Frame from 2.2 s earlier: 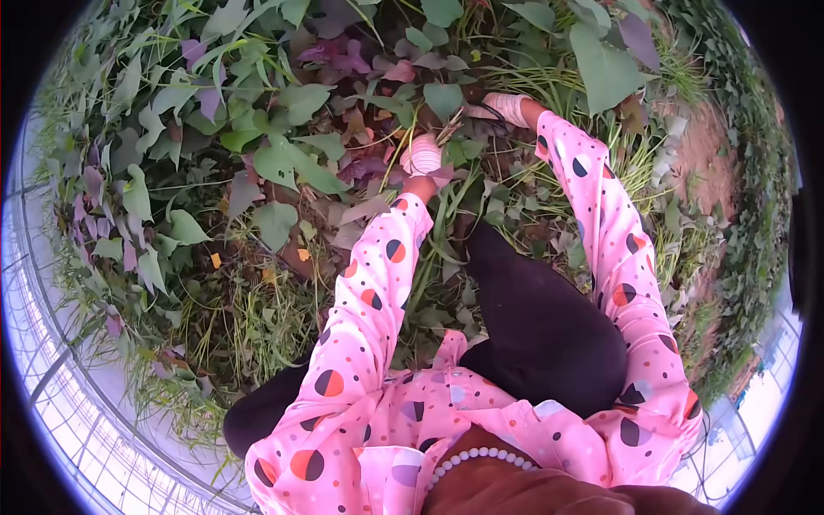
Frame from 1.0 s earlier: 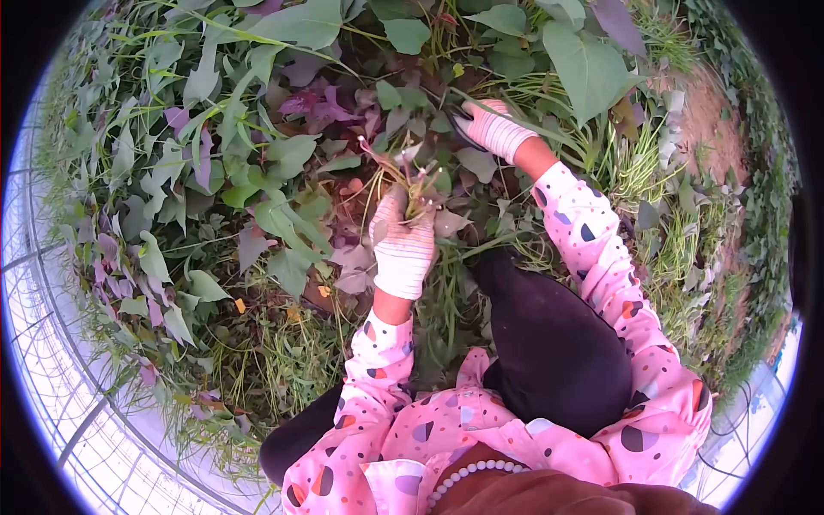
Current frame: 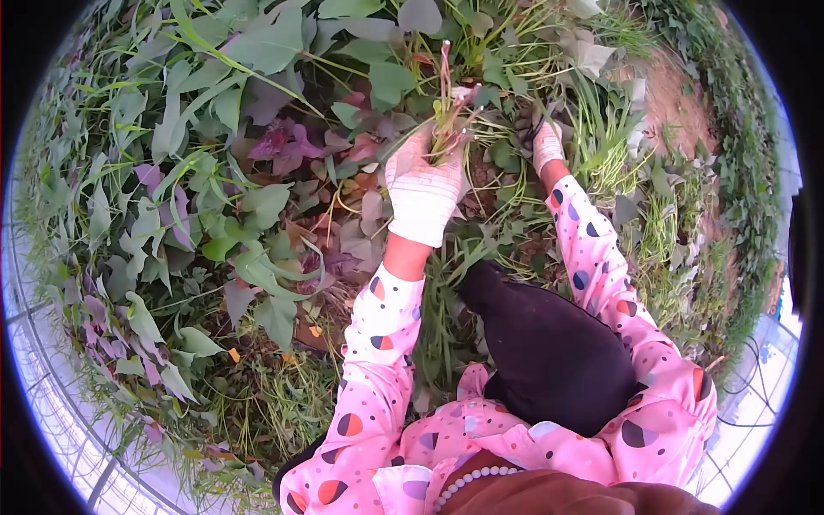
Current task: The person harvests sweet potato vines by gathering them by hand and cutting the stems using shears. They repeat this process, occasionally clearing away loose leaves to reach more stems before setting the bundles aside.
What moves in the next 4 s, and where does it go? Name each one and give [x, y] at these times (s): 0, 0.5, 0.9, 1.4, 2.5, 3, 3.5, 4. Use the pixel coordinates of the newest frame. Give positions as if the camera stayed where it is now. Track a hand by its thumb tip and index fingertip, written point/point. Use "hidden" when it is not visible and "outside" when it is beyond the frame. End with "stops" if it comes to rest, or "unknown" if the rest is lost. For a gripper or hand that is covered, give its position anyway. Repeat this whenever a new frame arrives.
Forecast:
black shears: [530, 126] [528, 126] [520, 113] [537, 146] [542, 72] [515, 101] [499, 119] [511, 114]
large bundle of sweet potato vines: [438, 139] [433, 72] [422, 85] [305, 179] [227, 381] [216, 416] [238, 401] [243, 398]
left hand: [455, 140]/[442, 119] [447, 84]/[436, 76] [440, 100]/[431, 98] [326, 251]/[307, 237] [218, 450]/[219, 442] [210, 462]/[195, 461] [243, 445]/[234, 435] [224, 437]/[222, 419]
right hand: [539, 104]/[525, 112] [513, 114]/[499, 122] [506, 92]/[497, 107] [520, 157]/[508, 162] [491, 91]/[482, 77] [441, 184]/[433, 161] [490, 116]/[497, 141] [494, 110]/[511, 139]

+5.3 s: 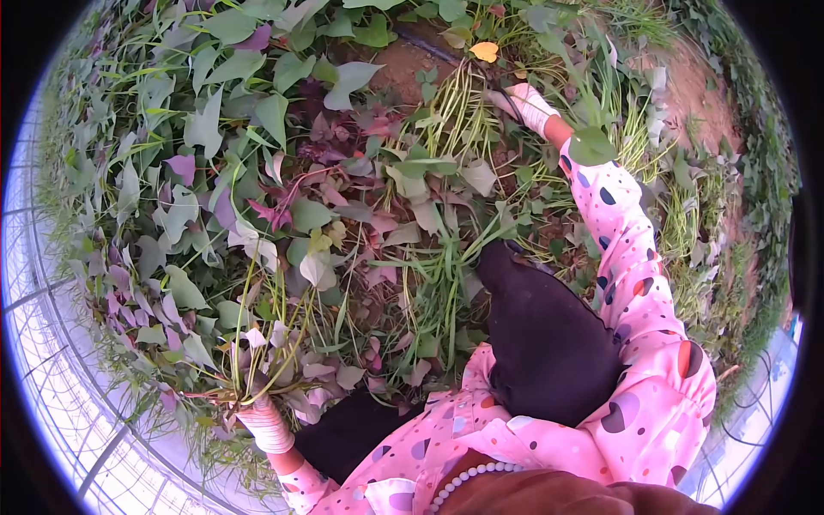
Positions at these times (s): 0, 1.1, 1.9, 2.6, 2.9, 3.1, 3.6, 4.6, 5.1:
black shears: [500, 88] [449, 70] [278, 334] [420, 105] [427, 36] [464, 2] [443, 34] [442, 9] outside
large bundle of sweet potato vines: [268, 345] [294, 345] [291, 337] [221, 376] [251, 369] [256, 373] [260, 344] [271, 340] [272, 337]
left hand: [253, 379]/[248, 365] [300, 375]/[285, 360] [314, 365]/[276, 344] [208, 406]/[197, 395] [233, 386]/[229, 376] [241, 384]/[230, 375] [244, 356]/[240, 352] [252, 352]/[248, 347] [256, 347]/[249, 341]
right hand: [486, 96]/[498, 110] [448, 86]/[463, 83] [300, 355]/[301, 339] [426, 113]/[431, 99] [421, 28]/[436, 23] [458, 4]/[472, 11] [429, 41]/[435, 50] [453, 41]/[450, 31] outside

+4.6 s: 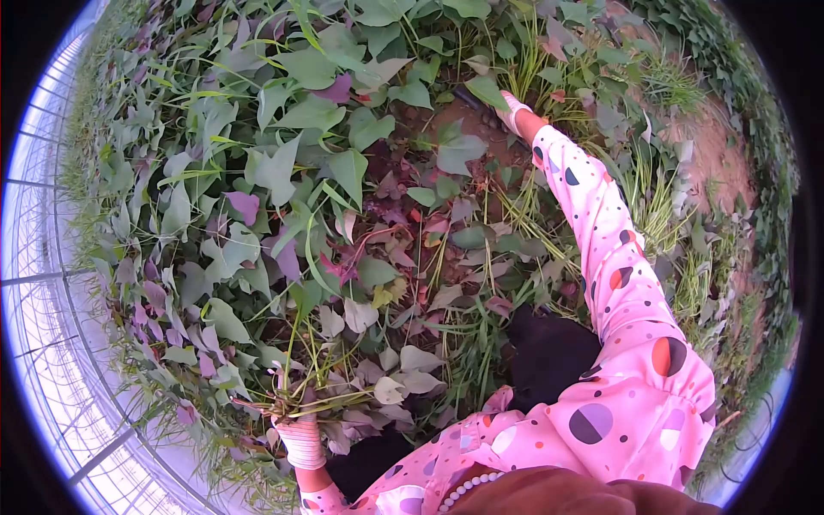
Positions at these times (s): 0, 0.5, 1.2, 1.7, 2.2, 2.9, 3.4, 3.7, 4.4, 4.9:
black shears: [501, 78] [502, 64] [457, 70] [427, 76] [493, 120] outside outside outside outside outside
large bundle of sweet potato vines: [328, 384] [331, 381] [334, 381] [333, 371] [328, 413] outside outside outside outside outside
left hand: [310, 394]/[303, 388] [316, 390]/[306, 383] [319, 392]/[309, 383] [324, 382]/[309, 371] [312, 421]/[298, 407] outside outside outside outside outside
right hand: [505, 107]/[502, 97] [497, 67]/[504, 65] [452, 80]/[456, 82] [435, 104]/[443, 95] [469, 147]/[482, 128] outside outside outside outside outside

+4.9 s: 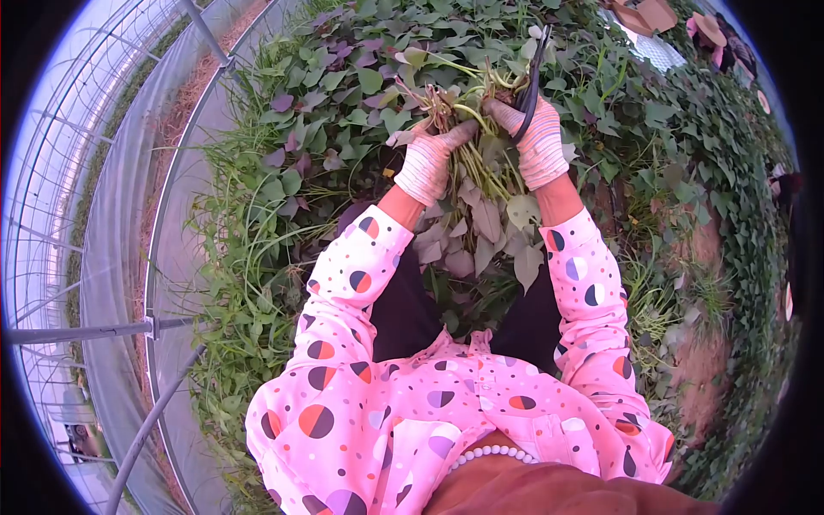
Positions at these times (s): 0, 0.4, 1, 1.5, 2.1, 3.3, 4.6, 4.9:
black shears: [530, 88] [503, 95] [531, 88] [520, 92] [518, 94] [541, 88] [530, 92] [620, 105]
large bundle of sweet potato vines: [474, 154] [474, 157] [481, 160] [481, 160] [482, 167] [496, 168] [525, 190] [572, 178]
left hand: [472, 128]/[469, 112] [475, 131]/[474, 121] [467, 138]/[474, 121] [463, 143]/[471, 137] [467, 143]/[475, 128] [482, 131]/[480, 123] [500, 135]/[489, 124] [465, 114]/[445, 98]
right hand: [483, 106]/[494, 92] [466, 119]/[482, 96] [488, 105]/[501, 88] [481, 111]/[497, 94] [478, 112]/[491, 95] [495, 100]/[511, 94] [520, 124]/[531, 115] [597, 111]/[606, 113]

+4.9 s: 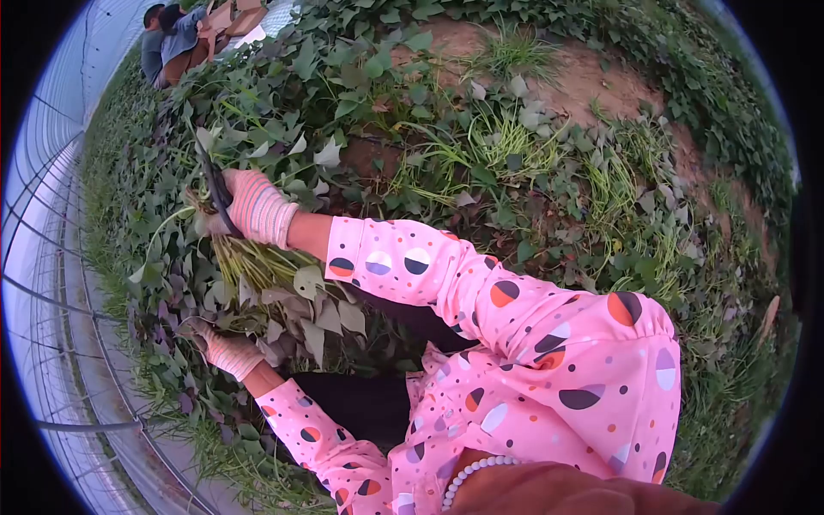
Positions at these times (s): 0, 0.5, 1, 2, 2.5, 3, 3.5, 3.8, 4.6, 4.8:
black shears: [215, 185] [421, 89] [495, 72] [379, 138] [429, 117] [419, 150] [391, 159] [417, 152] [414, 142] [415, 141]
large bundle of sweet potato vines: [264, 273] outside [480, 55] [365, 100] [365, 100] [365, 100] [365, 100] [365, 100] hidden hidden
left hand: [212, 315]/[200, 318] [196, 342]/[193, 343] [266, 268]/[271, 271] [325, 225]/[333, 206] [328, 294]/[332, 281] [316, 288]/[312, 274] [320, 289]/[318, 273] stops
right hand: [210, 224]/[224, 199] outside [497, 70]/[499, 65] [381, 141]/[384, 137] [426, 125]/[428, 117] [412, 147]/[417, 155] [390, 162]/[403, 163] [415, 144]/[417, 161] [415, 131]/[411, 142] [416, 130]/[415, 144]

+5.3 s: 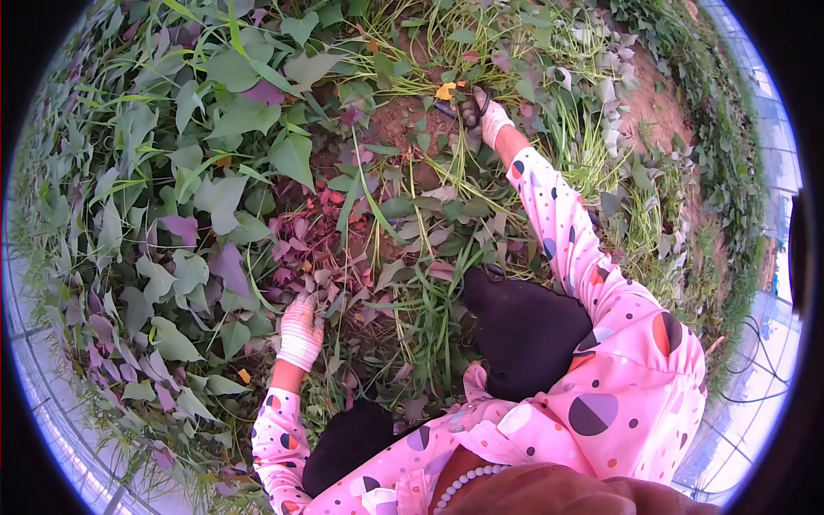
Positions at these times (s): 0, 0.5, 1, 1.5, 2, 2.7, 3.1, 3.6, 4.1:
black shears: [471, 103] [490, 80] [471, 70] [469, 62] [370, 175] [492, 93] [471, 89] [468, 87] [428, 50]
small bunch of sweet potato vines: hidden hidden [461, 45] [438, 39] [307, 262] [280, 290] [281, 300] [288, 294] [309, 290]
left hand: [316, 321]/[315, 296] [315, 318]/[312, 296] [316, 317]/[317, 292] [299, 287]/[295, 266] [280, 299]/[265, 272] [227, 318]/[222, 302] [241, 317]/[245, 314] [269, 312]/[266, 303] [297, 310]/[294, 294]
right hand: [476, 85]/[467, 103] [484, 78]/[488, 78] [473, 72]/[477, 68] [448, 91]/[453, 93] [370, 203]/[367, 209] [481, 85]/[477, 98] [470, 94]/[487, 92] [468, 84]/[474, 83] [441, 67]/[444, 60]

